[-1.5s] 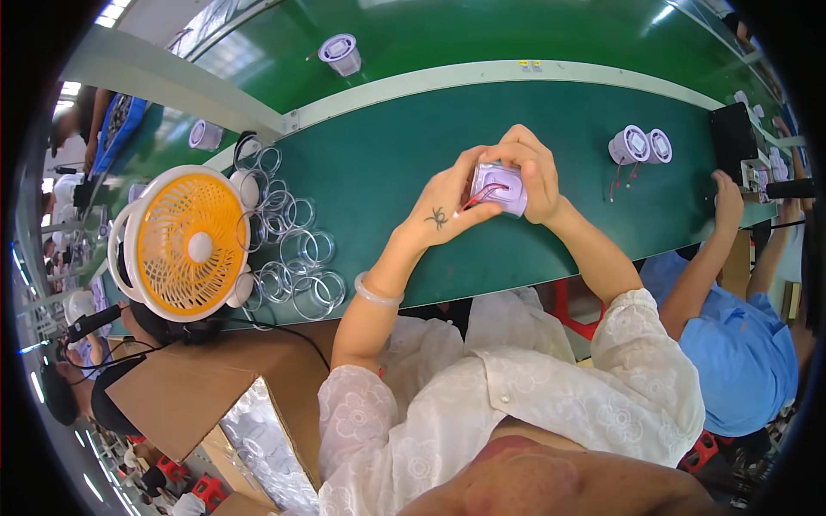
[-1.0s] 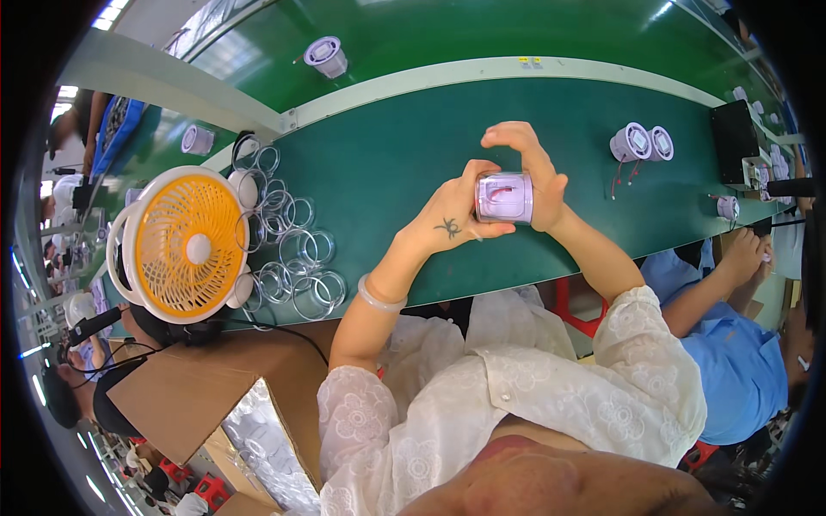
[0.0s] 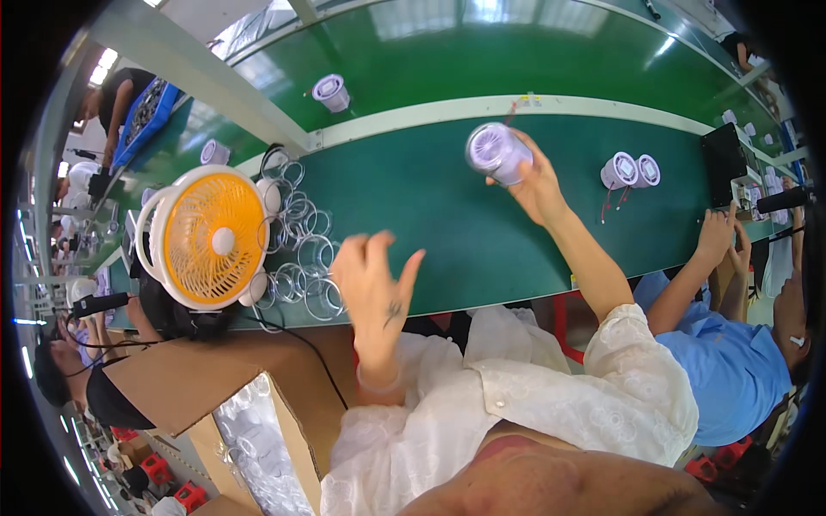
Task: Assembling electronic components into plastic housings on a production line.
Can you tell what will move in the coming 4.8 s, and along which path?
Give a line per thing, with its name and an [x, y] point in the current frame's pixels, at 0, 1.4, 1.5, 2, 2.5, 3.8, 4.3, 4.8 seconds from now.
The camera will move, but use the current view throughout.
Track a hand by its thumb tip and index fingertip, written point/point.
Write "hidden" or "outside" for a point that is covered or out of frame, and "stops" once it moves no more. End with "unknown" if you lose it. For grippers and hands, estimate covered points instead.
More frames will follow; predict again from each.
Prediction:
purple fan module with wires: [501, 155] [375, 60] stops
clear plastic housing: [494, 150] [375, 67] stops
purple fan module with wires: [619, 170] [615, 171] [617, 173] [508, 123] [497, 151] stops
clear plastic housing: [325, 298] [471, 192] [476, 188] [443, 170] [439, 175] [445, 177] stops
left hand: [417, 258]/[388, 236] [480, 217]/[479, 167] [486, 216]/[475, 157] [459, 195]/[436, 144] [443, 183]/[427, 147] [467, 191]/[432, 164] stops
right hand: [524, 161]/[501, 135] [627, 193]/[612, 139] [628, 188]/[611, 141] [516, 143]/[523, 96] [499, 172]/[506, 130] stops

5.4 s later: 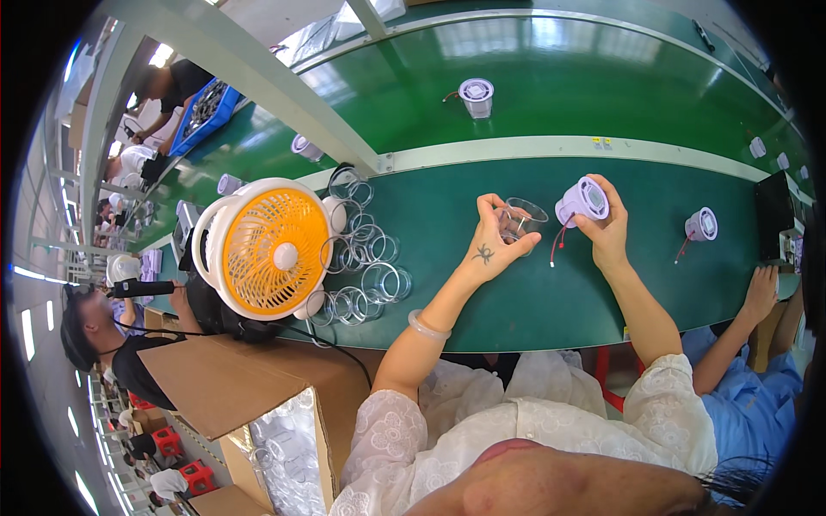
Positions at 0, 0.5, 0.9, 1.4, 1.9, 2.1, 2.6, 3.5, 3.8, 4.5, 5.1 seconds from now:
purple fan module with wires: [582, 201] [590, 203] [590, 204] [590, 209] [590, 210] [589, 202] [591, 186] [569, 222] stops
clear plastic housing: [520, 221] [519, 220] [518, 222] [518, 222] [519, 223] [520, 223] [518, 223] [527, 217] [538, 219] [530, 209] [542, 220]
left hand: [537, 236]/[503, 208] [535, 236]/[502, 206] [536, 238]/[503, 208] [533, 237]/[501, 206] [535, 240]/[502, 208] [535, 240]/[502, 208] [534, 240]/[502, 207] [531, 242]/[539, 207] [544, 244]/[548, 220] [531, 232]/[537, 206] [546, 243]/[544, 234]
right hand: [572, 218]/[586, 177] [570, 223]/[595, 176] [569, 225]/[594, 179] [564, 225]/[595, 182] [567, 227]/[598, 183] [605, 195]/[588, 170] [603, 181]/[568, 193] [559, 227]/[558, 215] [563, 237]/[561, 225] stops

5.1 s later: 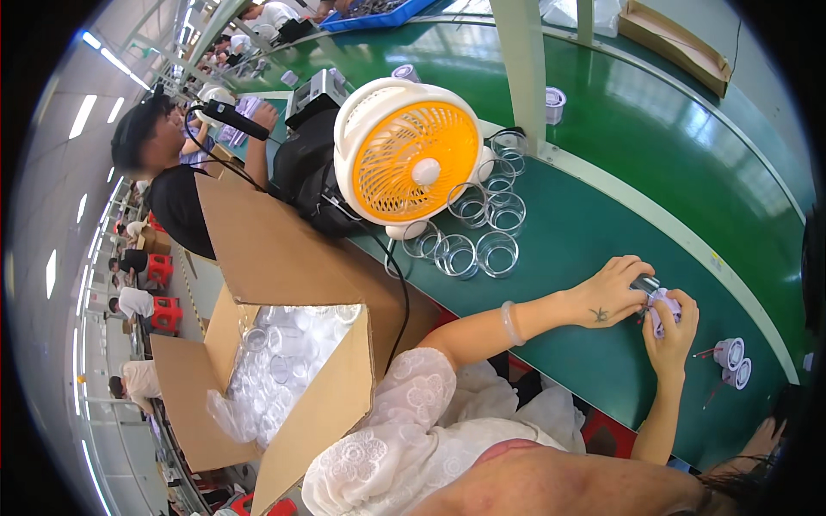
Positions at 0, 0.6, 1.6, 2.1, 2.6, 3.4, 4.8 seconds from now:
clear plastic housing: [644, 289] [641, 293] [640, 314] [638, 337] [637, 336] [642, 301] [656, 313]
left hand: [635, 310]/[638, 302] [638, 309]/[637, 303] [638, 321]/[642, 316] [642, 340]/[644, 341] [643, 336]/[638, 341] [633, 291]/[634, 291] [639, 321]/[647, 300]
right hand: [652, 314]/[657, 302] [649, 314]/[659, 301] [643, 321]/[664, 298] [654, 336]/[674, 308] [652, 337]/[672, 308] [650, 311]/[664, 287] [690, 311]/[672, 297]

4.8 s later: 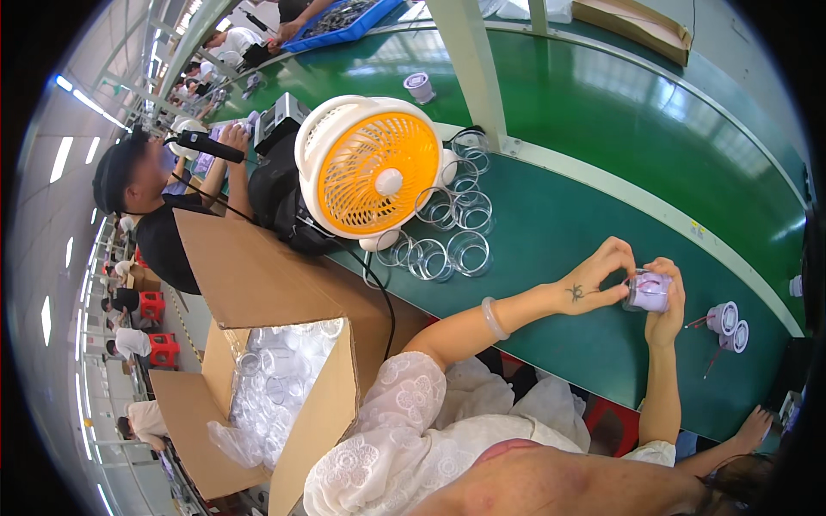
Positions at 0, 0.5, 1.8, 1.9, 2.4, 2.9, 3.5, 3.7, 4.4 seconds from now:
purple fan module with wires: [649, 290] [633, 291] [666, 293] [658, 286] [673, 307] [652, 280] [677, 263] [665, 247] [654, 152]
clear plastic housing: [640, 290] [626, 290] [660, 292] [652, 285] [666, 306] [646, 277] [676, 256] [665, 238] [650, 157]
clear plastic housing: [469, 253] [469, 253] [469, 253] [469, 253] [469, 253] [469, 253] [469, 253] [469, 253] [536, 268]
left hand: [623, 300]/[628, 279] [623, 317]/[625, 272] [617, 332]/[629, 269] [615, 320]/[622, 260] [610, 345]/[627, 288] [610, 292]/[618, 247] [570, 280]/[570, 244] [511, 275]/[503, 251] [540, 293]/[541, 284]
right hand: [675, 283]/[655, 272] [662, 311]/[640, 272] [654, 354]/[676, 285] [651, 334]/[665, 268] [655, 321]/[643, 267] [613, 302]/[640, 250] [670, 256]/[629, 263] [667, 238]/[631, 240] [700, 286]/[712, 237]

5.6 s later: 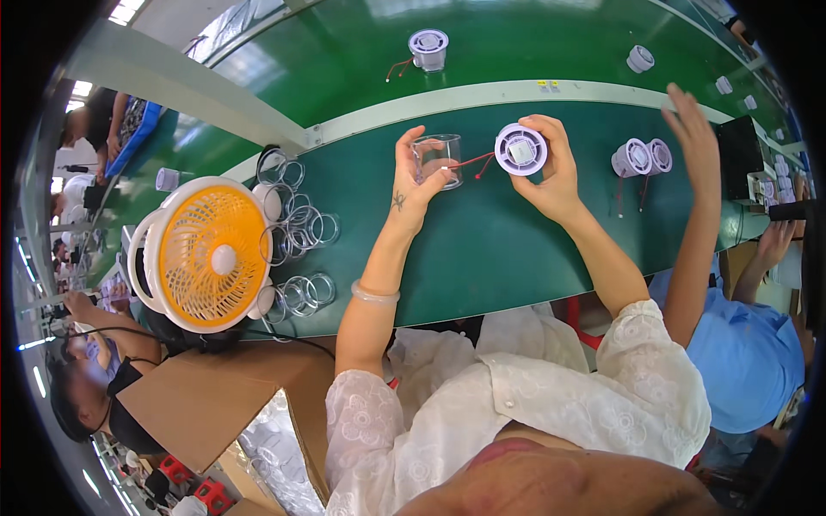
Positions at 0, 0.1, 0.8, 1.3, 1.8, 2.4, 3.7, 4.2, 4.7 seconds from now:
purple fan module with wires: [520, 150] [521, 146] [520, 143] [531, 151] [502, 171] [500, 176] [517, 221] stops
clear plastic housing: [436, 161] [434, 160] [437, 160] [467, 157] [464, 169] [474, 178] [516, 218] stops
left hand: [449, 173]/[421, 127] [448, 172]/[419, 129] [454, 170]/[413, 143] [472, 185]/[462, 166] [479, 184]/[473, 178] [478, 191]/[454, 200] [526, 249]/[510, 192] [526, 242]/[513, 189] [532, 250]/[509, 193]
right hand: [513, 168]/[522, 123] [512, 167]/[530, 113] [532, 129]/[500, 154] [516, 144]/[519, 143] [491, 178]/[493, 164] [497, 177]/[491, 153] [558, 182]/[521, 187] [556, 200]/[521, 176] [552, 212]/[509, 184]

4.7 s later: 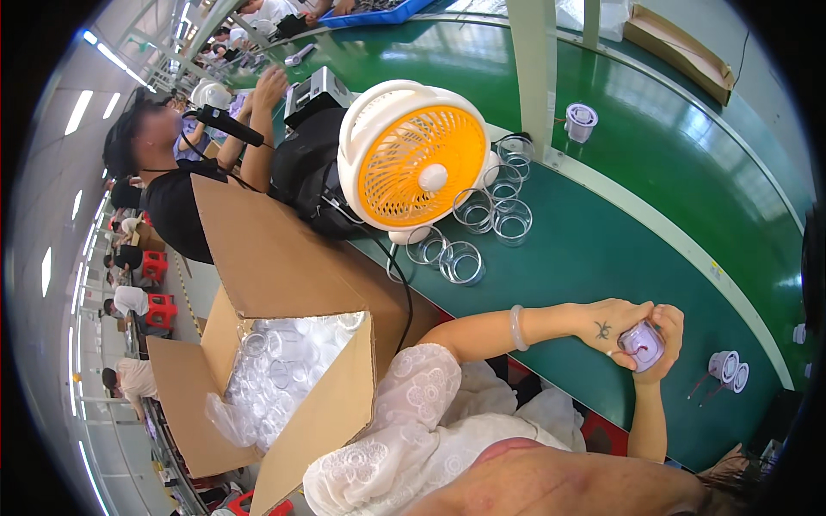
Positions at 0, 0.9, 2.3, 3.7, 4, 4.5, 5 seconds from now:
purple fan module with wires: [643, 344] [643, 345] [669, 301] [729, 232] [737, 249] stops
clear plastic housing: [638, 342] [638, 343] [660, 296] [722, 235] [727, 249] stops
left hand: [627, 372]/[643, 321] [626, 375]/[643, 321] [627, 315]/[641, 261] [547, 212]/[562, 192] [546, 222]/[561, 200] [574, 232]/[589, 221] [552, 211]/[566, 199]
right hand: [668, 357]/[653, 316] [660, 364]/[655, 317] [637, 318]/[670, 272] [710, 231]/[730, 217] [724, 254]/[736, 234] outside/[673, 490] outside

